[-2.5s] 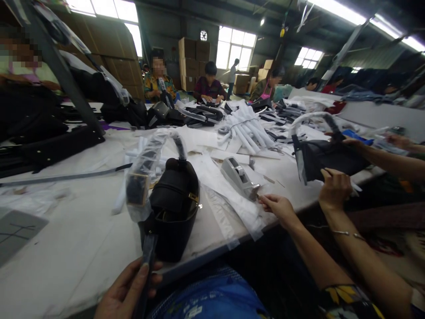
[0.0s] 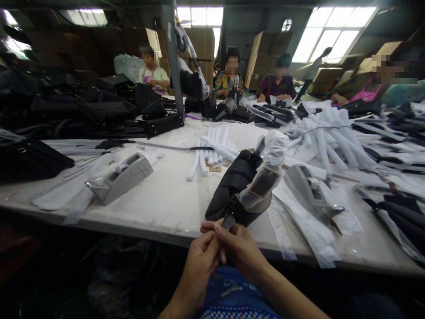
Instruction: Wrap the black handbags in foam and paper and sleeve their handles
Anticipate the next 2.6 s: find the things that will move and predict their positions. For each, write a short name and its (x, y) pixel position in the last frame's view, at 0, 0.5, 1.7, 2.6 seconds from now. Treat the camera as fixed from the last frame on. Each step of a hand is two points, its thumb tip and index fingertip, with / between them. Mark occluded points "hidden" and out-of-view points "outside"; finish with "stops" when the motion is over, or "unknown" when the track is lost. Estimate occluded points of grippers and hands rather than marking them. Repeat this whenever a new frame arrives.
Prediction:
black handbag: (239, 191) (237, 200) (229, 196) (230, 198)
left hand: (223, 230)/(224, 252) (203, 221)/(206, 212) unknown
right hand: (216, 224)/(204, 225) (275, 185)/(270, 177) (238, 172)/(238, 174) (254, 224)/(239, 205)

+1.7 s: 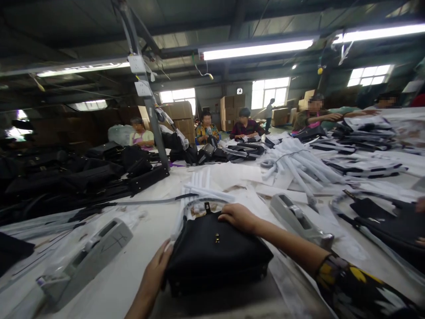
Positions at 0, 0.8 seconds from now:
right hand: (220, 219)/(221, 221) (251, 288)/(228, 262)

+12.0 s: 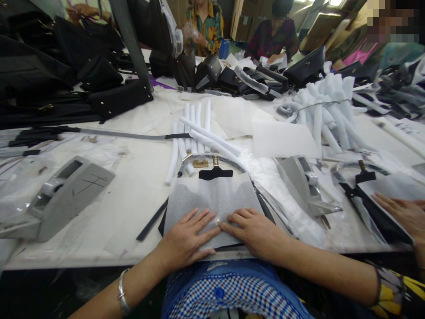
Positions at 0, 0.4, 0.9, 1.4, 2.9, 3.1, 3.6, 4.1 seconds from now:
thin translucent wrapping sheet: (214, 208) (214, 207) (216, 211) (215, 212) (215, 203) (213, 208) (217, 216) (215, 226)
left hand: (212, 252)/(222, 228) (212, 252)/(222, 227) (209, 242)/(221, 226) (204, 238)/(211, 215) (213, 197)/(216, 197) (219, 229)/(220, 208) (216, 233)/(222, 211) (217, 235)/(217, 216)
right hand: (237, 237)/(220, 227) (228, 236)/(219, 221) (232, 236)/(219, 218) (234, 239)/(224, 214) (230, 193)/(217, 182) (228, 192)/(217, 181) (217, 164)/(215, 159) (227, 217)/(214, 216)

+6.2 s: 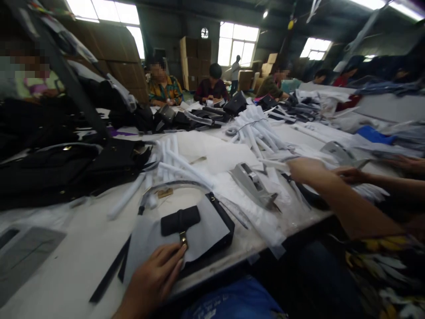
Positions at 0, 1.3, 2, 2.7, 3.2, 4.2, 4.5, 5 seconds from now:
thin translucent wrapping sheet: (179, 241) (173, 244) (173, 244) (173, 244) (167, 247) (171, 249) (173, 250) (152, 249)
white rectangular foam pad: (282, 166) (182, 244) (185, 241) (184, 238) (183, 237) (182, 240) (181, 240) (163, 236)
white foam tube: (189, 168) (189, 168) (189, 168) (175, 152) (195, 278) (188, 266) (190, 264) (196, 240)
left hand: (179, 264)/(188, 248) (187, 267)/(187, 241) (176, 265)/(188, 243) (173, 265)/(188, 241) (180, 265)/(187, 235) (182, 259)/(197, 238) (184, 259)/(197, 238) (177, 256)/(175, 235)
right hand: (282, 166)/(288, 168) (189, 272)/(181, 237) (210, 270)/(222, 286) (199, 171)/(195, 163) (222, 272)/(208, 269) (232, 260)/(223, 255) (225, 264)/(224, 261) (207, 259)/(205, 253)

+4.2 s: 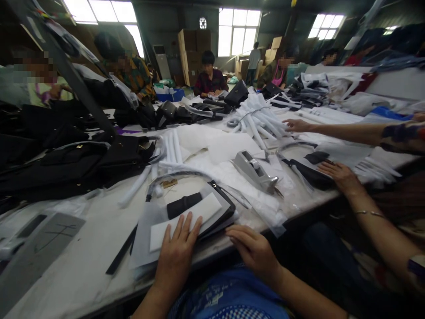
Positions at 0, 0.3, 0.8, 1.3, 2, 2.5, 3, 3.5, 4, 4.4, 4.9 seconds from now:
black handbag: (185, 219) (184, 221) (182, 212) (171, 196) (160, 194) (166, 188) (175, 196) (183, 208) (184, 215) (184, 214) (179, 211)
thin translucent wrapping sheet: (176, 229) (178, 229) (158, 227) (146, 202) (143, 189) (141, 181) (148, 208) (172, 218) (173, 226) (176, 222) (170, 219)
white rectangular foam pad: (186, 222) (186, 222) (168, 216) (155, 190) (150, 183) (147, 178) (159, 199) (180, 212) (183, 219) (183, 217) (177, 215)
white foam tube: (193, 244) (194, 241) (198, 220) (174, 198) (161, 198) (169, 196) (189, 193) (141, 262) stops
white foam tube: (183, 167) (183, 167) hidden hidden (165, 146) (146, 146) stops
long white paper strip: (252, 199) (252, 199) (252, 199) (247, 198) (210, 195) (206, 192) (213, 204) (187, 179) (191, 179) (194, 176) (199, 202)
left hand: (187, 238)/(200, 219) (189, 238)/(200, 220) (182, 235)/(179, 215) (163, 220)/(149, 199) (151, 217)/(129, 197) (156, 213)/(139, 192) (172, 212)/(169, 192) (186, 221)/(199, 205) (185, 235)/(200, 219) (182, 234)/(198, 218) (180, 227)/(194, 212)
right hand: (233, 237)/(224, 232) (226, 240)/(225, 239) (207, 232)/(206, 228) (231, 212)/(230, 212) (198, 153)/(189, 148) (182, 158)/(176, 153) (182, 228)/(178, 208) (187, 177)/(188, 176) (188, 175)/(190, 173) (192, 166)/(192, 157) (219, 211)/(207, 213)

